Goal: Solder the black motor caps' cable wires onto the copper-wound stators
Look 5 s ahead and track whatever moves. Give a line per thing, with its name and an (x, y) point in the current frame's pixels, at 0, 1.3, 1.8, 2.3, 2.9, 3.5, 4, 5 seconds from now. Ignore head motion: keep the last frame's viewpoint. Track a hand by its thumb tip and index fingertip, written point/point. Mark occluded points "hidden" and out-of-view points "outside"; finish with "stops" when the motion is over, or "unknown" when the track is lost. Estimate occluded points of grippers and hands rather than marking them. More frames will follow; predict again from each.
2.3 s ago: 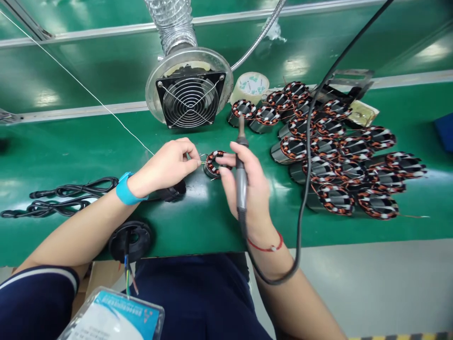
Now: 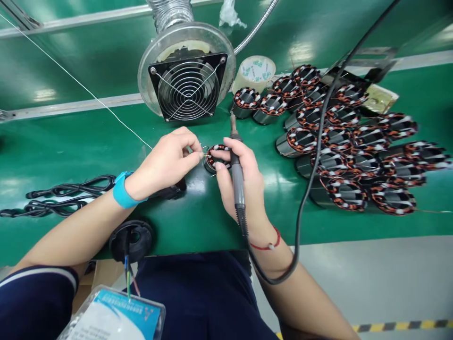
soldering iron: (237, 177) (240, 178) (246, 180) (243, 170) (274, 220) (278, 231) (277, 233) (263, 195)
solder wire: (96, 97) (97, 97) (101, 83) (98, 79) (110, 97) (117, 101) stops
left hand: (198, 153)/(196, 159) (206, 161)/(204, 167) (209, 167)/(205, 175) (198, 159)/(202, 164) (201, 157)/(203, 166) (203, 157)/(202, 166) (205, 154)/(202, 164) (206, 154)/(202, 165)
right hand: (217, 167)/(219, 141) (214, 171)/(226, 144) (215, 170)/(228, 141) (216, 160)/(218, 135) (238, 194)/(249, 176) (238, 204)/(245, 192) (236, 204)/(245, 192) (234, 175)/(233, 150)

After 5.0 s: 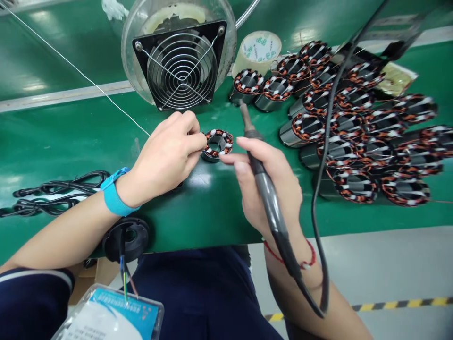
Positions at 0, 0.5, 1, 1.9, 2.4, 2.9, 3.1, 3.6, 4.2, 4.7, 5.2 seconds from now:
soldering iron: (265, 189) (249, 171) (228, 158) (240, 163) (229, 177) (250, 170) (236, 185) (248, 183) (247, 181) (246, 181) (242, 117)
copper-wound stator: (217, 145) (214, 144) (208, 151) (215, 172) (209, 171) (212, 174) (210, 171) (212, 174) (103, 109) stops
black motor cap with cable: hidden hidden (163, 179) (170, 178) (168, 177) (166, 178) (167, 172) (168, 186) (58, 118) stops
solder wire: (96, 86) (72, 74) (62, 82) (62, 82) (62, 82) (62, 82) (62, 82) (62, 82) outside (42, 70) outside
left hand: (202, 145)/(198, 157) (200, 147)/(199, 155) (187, 153)/(179, 169) (223, 154)/(207, 162) (196, 156)/(189, 154) (205, 159)/(201, 163) (188, 162)/(192, 159) (204, 176)/(205, 179) (66, 87)/(75, 78) (58, 79)/(34, 89) (73, 189)/(67, 203)
right hand: (233, 167)/(232, 140) (223, 154)/(219, 132) (215, 150)/(205, 128) (225, 156)/(222, 132) (215, 171)/(214, 145) (232, 159)/(234, 136) (215, 176)/(217, 152) (224, 177)/(230, 153) (228, 171)/(230, 151) (230, 169)/(229, 153) (240, 118)/(231, 101)

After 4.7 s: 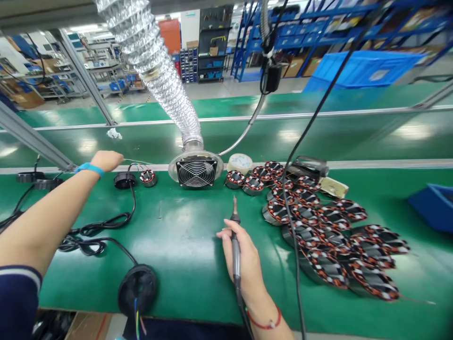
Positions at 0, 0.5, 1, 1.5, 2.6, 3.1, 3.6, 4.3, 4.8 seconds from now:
soldering iron: (236, 247) (233, 199) (227, 217) (219, 240) (222, 234) (221, 236) (227, 238) stops
copper-wound stator: (235, 179) (233, 180) (219, 215) (206, 234) (209, 228) (208, 228) (210, 227) (197, 235) (197, 235)
black motor cap with cable: (138, 290) (138, 290) (138, 290) (138, 290) (138, 290) (138, 290) (157, 272) (178, 251) (175, 251)
solder wire: (131, 161) (66, 170) (103, 161) (112, 163) (128, 168) (129, 171) (129, 169) (128, 168) (136, 168)
left hand: (133, 162)/(118, 165) (114, 229)/(105, 239) (184, 246)/(177, 256) (194, 228)/(190, 237) (205, 228)/(200, 232) (204, 239)/(201, 248) unknown
right hand: (225, 235)/(223, 223) (232, 200)/(226, 188) (216, 213)/(215, 205) (215, 247)/(204, 217) (206, 238)/(209, 215) (207, 238)/(208, 215) (221, 244)/(215, 214) (204, 231)/(212, 213) (201, 233)/(212, 215)

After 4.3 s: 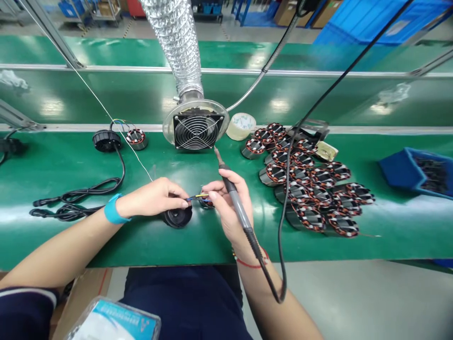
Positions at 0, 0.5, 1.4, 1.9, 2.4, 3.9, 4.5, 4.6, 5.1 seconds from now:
soldering iron: (236, 200) (231, 200) (240, 222) (256, 246) (253, 245) (223, 205) (223, 203) (228, 203) (221, 208)
solder wire: (108, 113) (119, 109) (122, 123) (132, 133) (132, 136) (127, 132) (127, 127) (131, 123) (122, 134)
left hand: (189, 205)/(188, 209) (200, 193)/(192, 203) (196, 186)/(193, 189) (194, 187)/(193, 190) (194, 185)/(194, 189) (193, 184)/(192, 187) (198, 183)/(197, 185) (201, 185)/(199, 188) (199, 186)/(195, 191)
right hand: (209, 192)/(218, 174) (205, 195)/(218, 176) (222, 206)/(226, 187) (223, 221)/(230, 212) (221, 221)/(228, 212) (207, 194)/(210, 174) (205, 192)/(213, 173) (206, 191)/(217, 173) (204, 198)/(210, 177)

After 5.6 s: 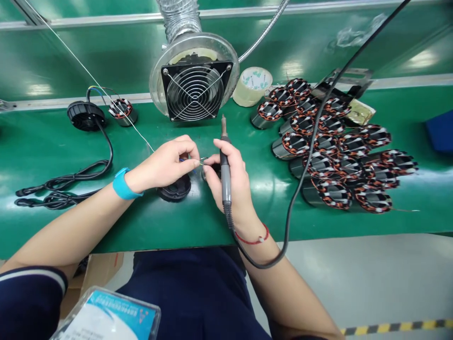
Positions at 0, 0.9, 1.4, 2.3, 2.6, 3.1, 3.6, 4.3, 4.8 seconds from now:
soldering iron: (226, 175) (262, 241) (260, 241) (259, 210) (235, 190) (218, 189) (240, 192) (241, 191) (277, 244)
copper-wound stator: (212, 171) (219, 171) (219, 171) (219, 171) (216, 171) (209, 169) (218, 172) (219, 169) (224, 171)
black motor cap with cable: (174, 186) (176, 187) (177, 186) (176, 187) (175, 187) (174, 188) (176, 194) (178, 195) (181, 196)
solder wire: (103, 90) (118, 105) (119, 106) (113, 103) (107, 97) (96, 93) (100, 95) (119, 88) (125, 100)
left hand: (198, 162)/(194, 167) (200, 166)/(193, 169) (200, 166)/(193, 168) (199, 164)/(194, 168) (197, 163)/(194, 168) (197, 160)/(196, 167) (204, 173)/(202, 178) (204, 172)/(201, 177) (204, 174)/(203, 181)
right hand: (208, 167)/(214, 142) (223, 212)/(230, 199) (223, 212)/(228, 198) (230, 190)/(243, 162) (215, 178)/(218, 154) (204, 176)/(207, 153) (209, 176)/(230, 148) (217, 176)/(224, 152) (238, 211)/(251, 196)

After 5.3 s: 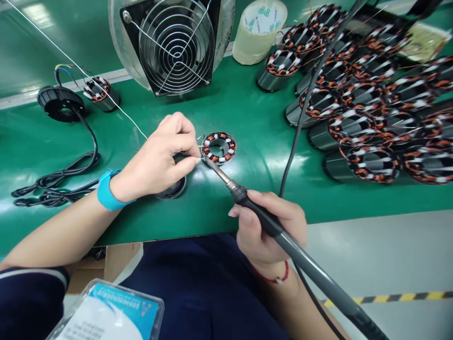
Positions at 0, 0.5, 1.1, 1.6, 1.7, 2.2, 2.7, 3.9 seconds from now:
soldering iron: (290, 246) (286, 247) (279, 232) (253, 198) (260, 196) (230, 152) (239, 157) (243, 167)
copper-wound stator: (219, 149) (219, 149) (219, 149) (216, 149) (216, 148) (210, 155) (219, 168) (222, 162)
black motor cap with cable: (171, 185) (170, 185) (170, 184) (168, 185) (166, 184) (163, 185) (166, 171) (175, 161)
solder wire: (88, 77) (90, 79) (87, 81) (77, 75) (72, 74) (51, 56) stops
left hand: (196, 157)/(195, 166) (197, 156)/(195, 163) (200, 155)/(196, 161) (201, 155)/(197, 161) (200, 153)/(196, 158) (184, 156)/(182, 174) (196, 151)/(186, 165) (207, 147)/(196, 151)
right hand: (234, 209)/(249, 192) (233, 211)/(246, 193) (232, 199)/(252, 175) (224, 178)/(227, 147) (228, 172)/(229, 142) (210, 146)/(197, 121) (216, 144)/(216, 118) (228, 150)/(221, 123)

